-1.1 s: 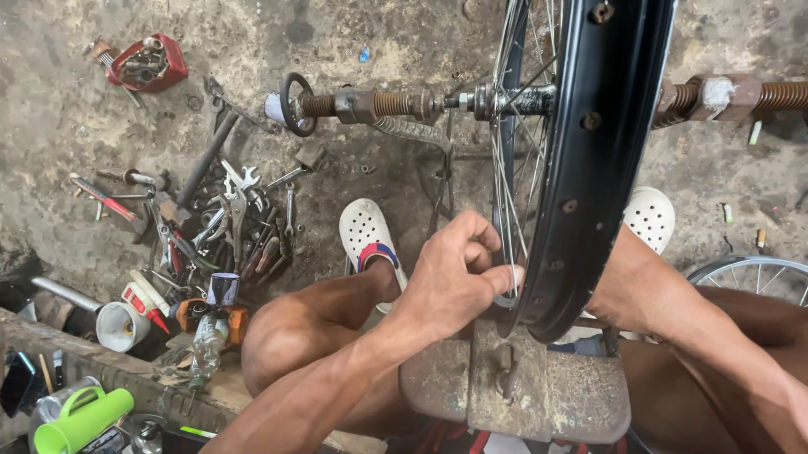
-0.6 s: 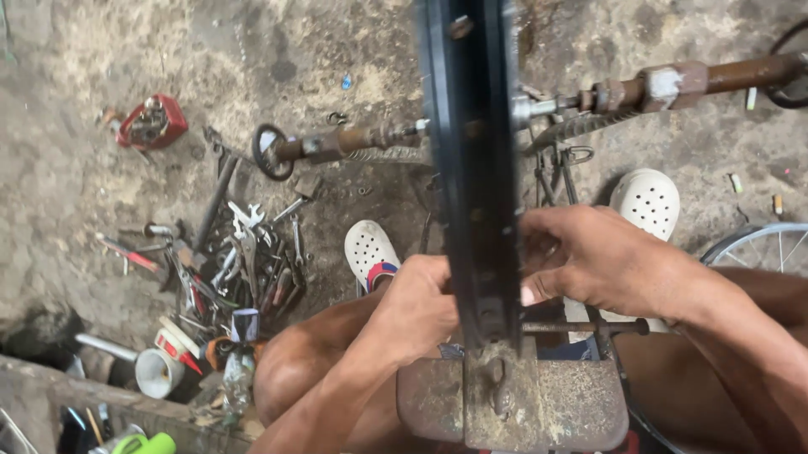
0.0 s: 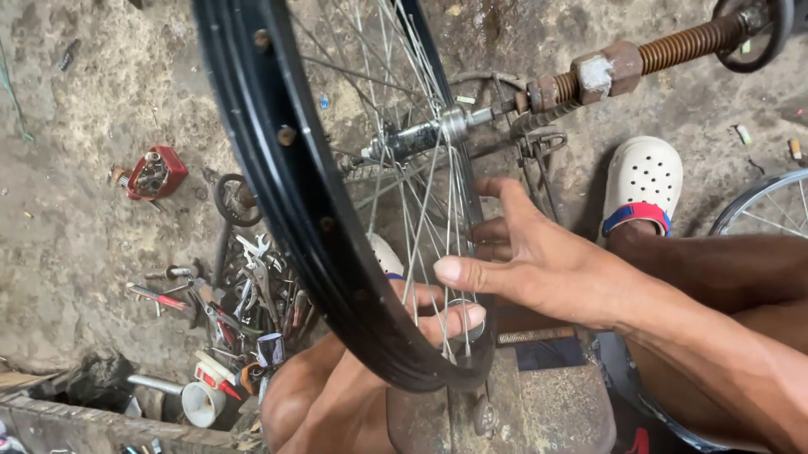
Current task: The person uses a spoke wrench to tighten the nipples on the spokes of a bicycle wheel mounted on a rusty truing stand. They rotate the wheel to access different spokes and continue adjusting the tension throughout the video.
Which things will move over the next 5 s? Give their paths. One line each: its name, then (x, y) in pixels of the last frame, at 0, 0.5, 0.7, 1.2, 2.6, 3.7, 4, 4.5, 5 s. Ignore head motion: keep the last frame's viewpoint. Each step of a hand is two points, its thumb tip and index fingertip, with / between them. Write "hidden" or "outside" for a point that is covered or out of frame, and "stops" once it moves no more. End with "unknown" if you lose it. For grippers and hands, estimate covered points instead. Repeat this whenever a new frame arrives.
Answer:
black-rimmed bicycle wheel: (372, 151) (357, 151) (355, 147) (342, 151) (390, 163) (443, 158) (441, 160) (445, 159) (388, 151)
left hand: (442, 321)/(418, 295) (472, 304)/(461, 310) (485, 306)/(483, 294) (435, 309)/(439, 298) (459, 314)/(459, 294) (471, 308)/(455, 302) (470, 307)/(457, 301) (473, 307)/(457, 311) (439, 287)/(446, 292)
right hand: (454, 263)/(478, 194) (448, 261)/(474, 200) (449, 267)/(471, 200) (447, 274)/(474, 203) (468, 268)/(482, 204) (472, 251)/(479, 264) (472, 258)/(471, 265) (481, 279)/(464, 247) (465, 237)/(478, 197)

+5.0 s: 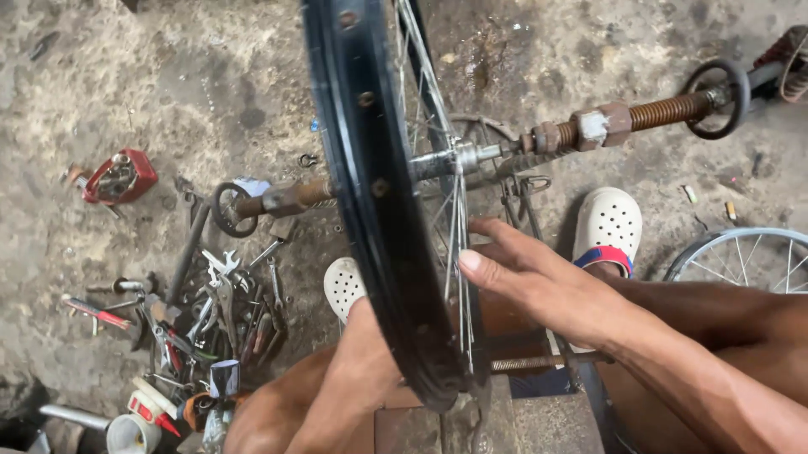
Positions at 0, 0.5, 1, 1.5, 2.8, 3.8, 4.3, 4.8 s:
black-rimmed bicycle wheel: (401, 170) (420, 173) (397, 212) (378, 238) (406, 163) (427, 142) (454, 90) (478, 94)
loose wire spoke: hidden (379, 273) (358, 275) (308, 274) hidden hidden hidden hidden
left hand: (438, 305)/(443, 312) (366, 350)/(372, 321) (362, 350)/(361, 340) (274, 306)/(281, 309) (306, 283)/(306, 282) (403, 188)/(400, 194) (279, 264)/(270, 245) (247, 277)/(239, 263)
right hand: (469, 257)/(474, 225) (486, 319)/(478, 308) (457, 354)/(457, 346) (449, 360)/(457, 349) (529, 210)/(506, 184) (489, 130)/(480, 111) (525, 89)/(518, 91) (546, 68)/(516, 82)

